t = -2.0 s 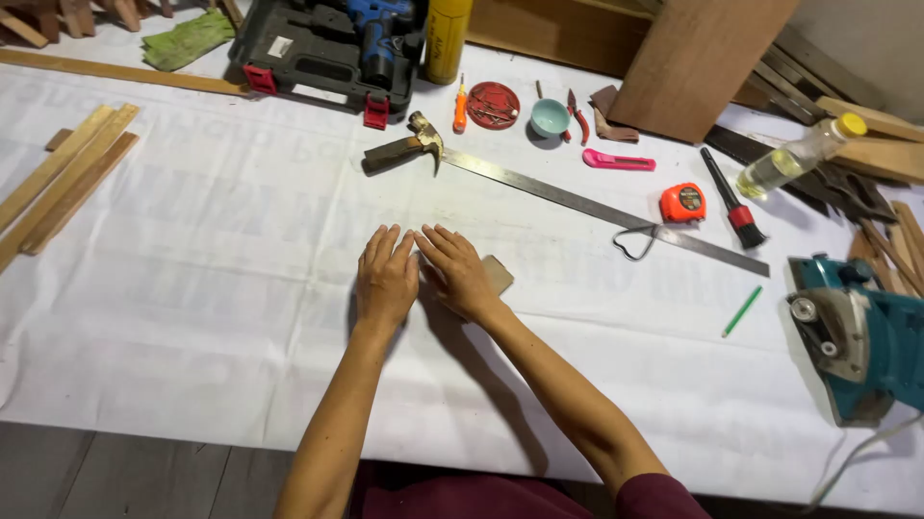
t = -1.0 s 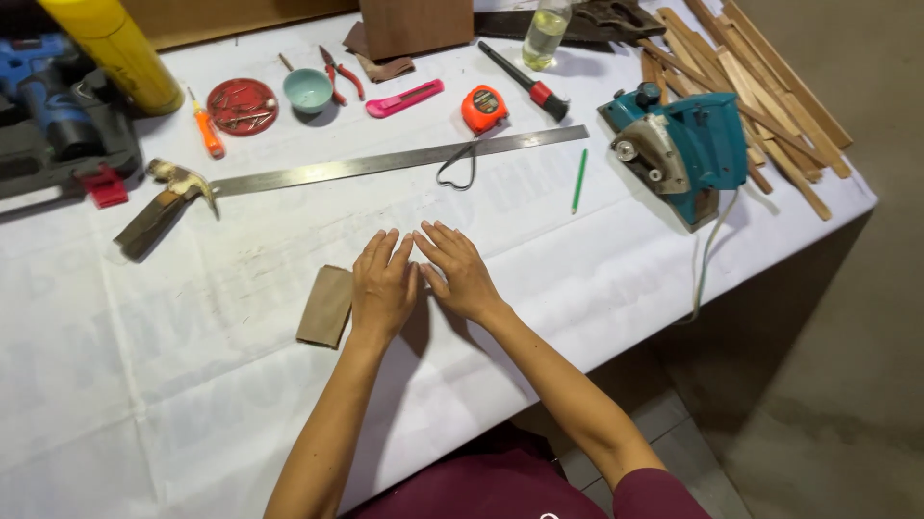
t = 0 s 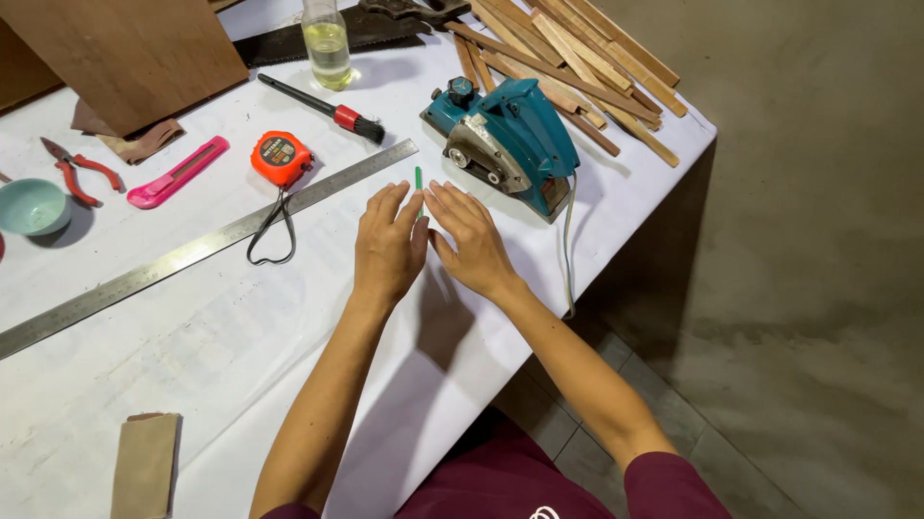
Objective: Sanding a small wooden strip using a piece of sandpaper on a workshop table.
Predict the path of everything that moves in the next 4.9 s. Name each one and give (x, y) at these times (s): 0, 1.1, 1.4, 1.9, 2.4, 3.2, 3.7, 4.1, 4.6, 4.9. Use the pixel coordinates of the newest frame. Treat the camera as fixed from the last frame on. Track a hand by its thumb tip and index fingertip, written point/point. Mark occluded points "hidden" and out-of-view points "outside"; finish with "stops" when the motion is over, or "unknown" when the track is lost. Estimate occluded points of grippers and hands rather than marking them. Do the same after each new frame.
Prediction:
short pale wooden slat: hidden (569, 38) (569, 38) (569, 38) (569, 38) (558, 48) (557, 52) (557, 56) (549, 59) (546, 62)
long dark brown wooden slat: (556, 72) (556, 72) (556, 72) (513, 61) (533, 84) stops
left hand: (423, 221)/(420, 193) (540, 86)/(552, 59) (516, 78)/(530, 88) (535, 86)/(550, 60) (538, 81)/(542, 77) (547, 66)/(552, 61) (537, 81)/(538, 72) (548, 52)/(559, 47) (533, 78)/(536, 72) (537, 72)/(536, 73)
right hand: (437, 236)/(426, 193) (557, 91)/(562, 68) (567, 112)/(557, 87) (558, 111)/(559, 94) (572, 97)/(570, 76) (584, 93)/(581, 73) (583, 91)/(584, 69) (612, 65)/(607, 47) (595, 114)/(596, 99) (595, 85)/(588, 73)

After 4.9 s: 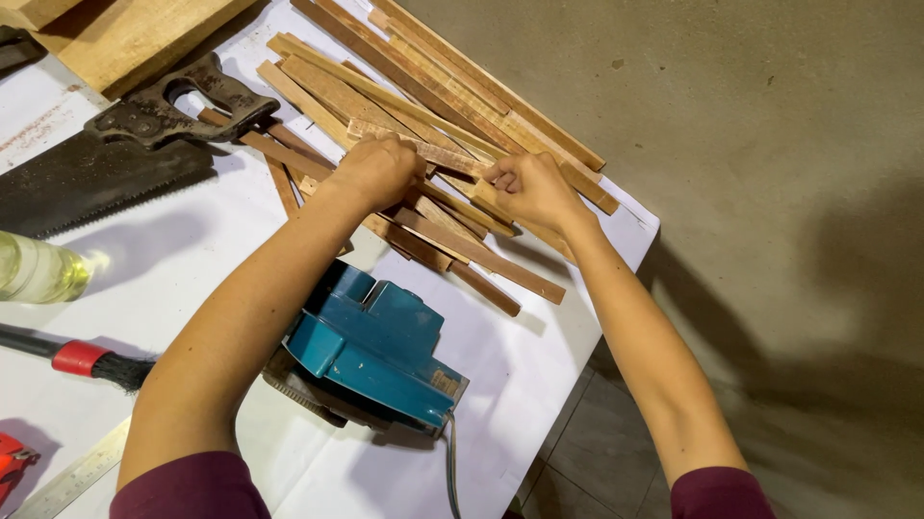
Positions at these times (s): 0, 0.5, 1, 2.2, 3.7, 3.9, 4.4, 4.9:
small light wooden strip with end holes: (459, 205) (456, 201) (449, 204) (128, 503) outside outside outside outside
left hand: (413, 182)/(413, 180) (424, 172)/(433, 156) (420, 209)/(421, 194) (78, 514)/(70, 484) outside outside outside outside
right hand: (502, 196)/(488, 176) (486, 191)/(481, 177) (486, 215)/(478, 203) (203, 484)/(155, 473) outside outside outside outside

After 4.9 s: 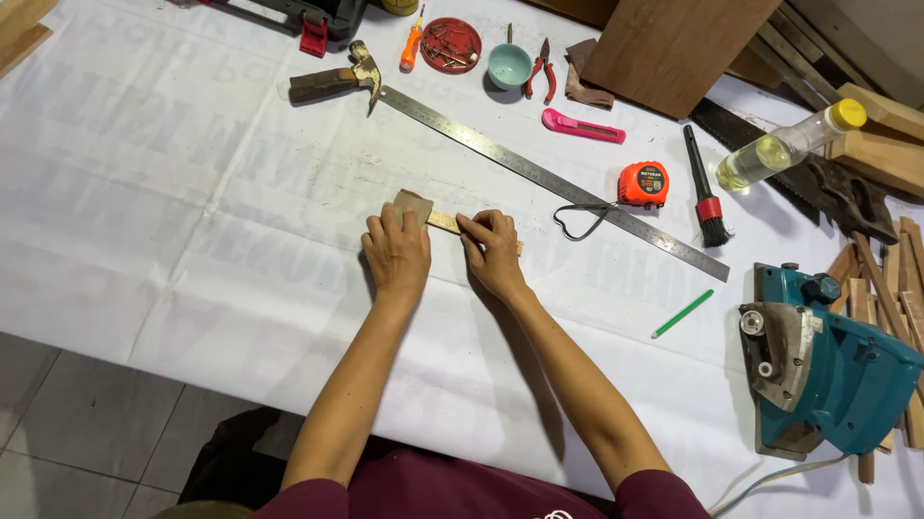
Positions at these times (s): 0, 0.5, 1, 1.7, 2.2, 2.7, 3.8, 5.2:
folded brown sandpaper: (411, 209) (413, 203) (436, 212) (439, 207) (430, 195) (433, 195) (404, 193) (428, 202)
small light wooden strip with end holes: (459, 226) (459, 225) (449, 224) (452, 220) (455, 216) (449, 213) (446, 214) (440, 216)
left hand: (425, 229)/(406, 211) (424, 225)/(410, 212) (434, 232)/(431, 223) (436, 232)/(437, 216) (430, 217)/(425, 208) (425, 217)/(427, 206) (405, 217)/(401, 205) (427, 222)/(426, 205)
right hand: (463, 236)/(458, 219) (463, 236)/(458, 219) (456, 233)/(454, 217) (458, 228)/(459, 214) (459, 225)/(455, 207) (455, 222)/(448, 205) (457, 227)/(449, 209) (444, 231)/(436, 208)

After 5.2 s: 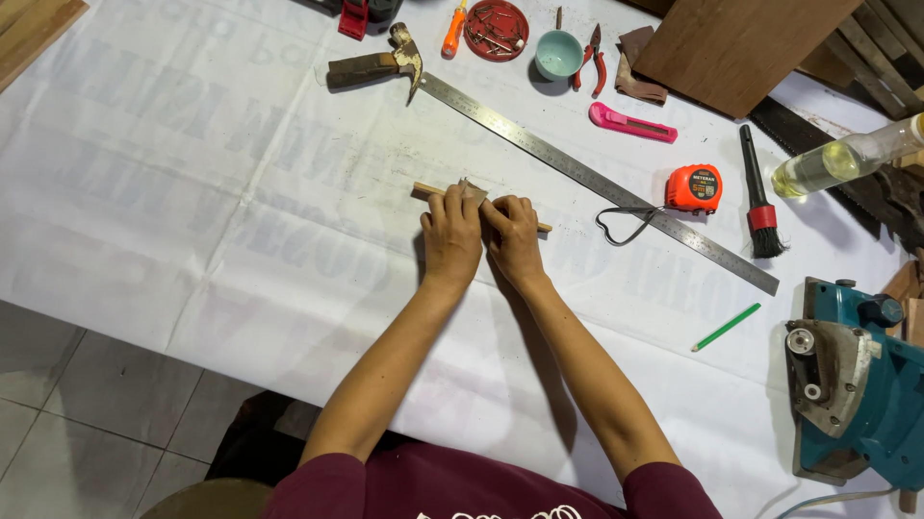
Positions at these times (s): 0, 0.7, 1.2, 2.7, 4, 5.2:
folded brown sandpaper: (471, 195) (454, 198) (424, 188) (437, 188) (463, 197) (468, 197)
small light wooden strip with end holes: (482, 209) (473, 212) (475, 210) (470, 207) (458, 201) (433, 198)
left hand: (468, 214)/(468, 197) (457, 221)/(454, 203) (426, 207)/(425, 188) (443, 208)/(442, 187) (425, 195)/(424, 192) (442, 202)/(440, 197)
right hand: (485, 225)/(478, 201) (473, 225)/(467, 210) (481, 227)/(472, 211) (473, 220)/(472, 209) (447, 233)/(453, 194) (454, 232)/(458, 194)

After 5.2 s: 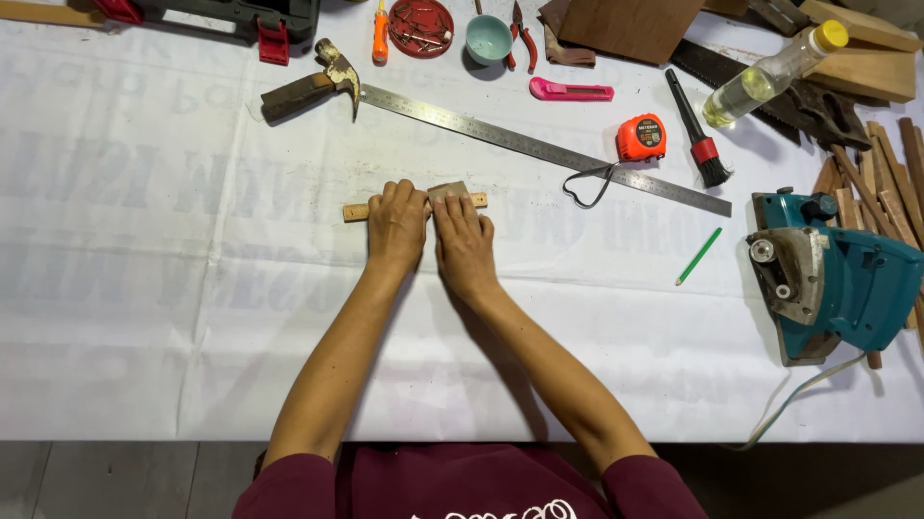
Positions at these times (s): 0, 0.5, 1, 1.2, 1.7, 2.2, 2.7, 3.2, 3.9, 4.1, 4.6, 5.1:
folded brown sandpaper: (449, 198) (470, 197) (467, 189) (465, 192) (475, 191) (447, 206) (479, 198) (435, 199) (403, 200) (407, 197) (387, 198) (372, 198)
left hand: (427, 209)/(424, 204) (423, 203)/(423, 206) (427, 207)/(424, 203) (423, 209)/(422, 202) (419, 206)/(415, 210) (416, 217)/(422, 214) (420, 215)/(416, 215) (419, 212)/(417, 207) (428, 223)/(400, 200) (421, 215)/(400, 196) (401, 216)/(387, 196) (388, 211)/(382, 195)
right hand: (443, 234)/(439, 197) (461, 230)/(463, 196) (458, 220)/(457, 186) (462, 226)/(458, 194) (467, 221)/(468, 190) (445, 242)/(439, 210) (475, 232)/(473, 197) (427, 241)/(428, 203) (464, 213)/(455, 196) (453, 217)/(437, 198) (459, 214)/(436, 199) (450, 211)/(445, 198)

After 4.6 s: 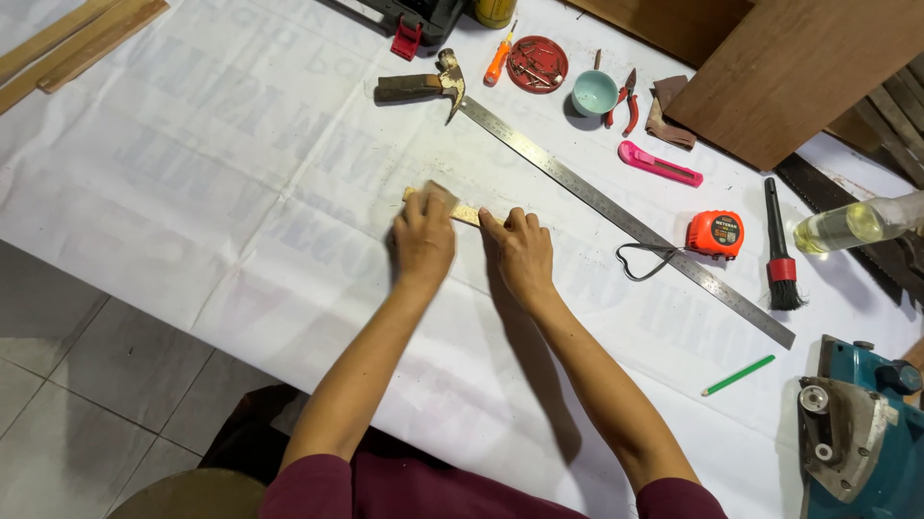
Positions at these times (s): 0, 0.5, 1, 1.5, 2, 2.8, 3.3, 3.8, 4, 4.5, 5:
folded brown sandpaper: (437, 198) (424, 194) (418, 187) (425, 182) (458, 196) (438, 188) (432, 185) (409, 180) (424, 189) (449, 189) (414, 172)
left hand: (445, 218)/(438, 196) (434, 210)/(434, 194) (425, 212)/(420, 190) (433, 206)/(435, 181) (459, 218)/(461, 200) (438, 208)/(448, 190) (436, 207)/(443, 188) (409, 194)/(410, 175) (432, 208)/(433, 195) (449, 205)/(452, 189) (416, 193)/(427, 169)
right hand: (500, 233)/(482, 212) (493, 228)/(491, 215) (486, 231)/(480, 210) (482, 230)/(467, 204) (474, 229)/(472, 205) (481, 228)/(476, 203) (485, 230)/(474, 202) (476, 217)/(464, 199) (472, 219)/(463, 200) (471, 224)/(466, 204) (483, 219)/(471, 200)

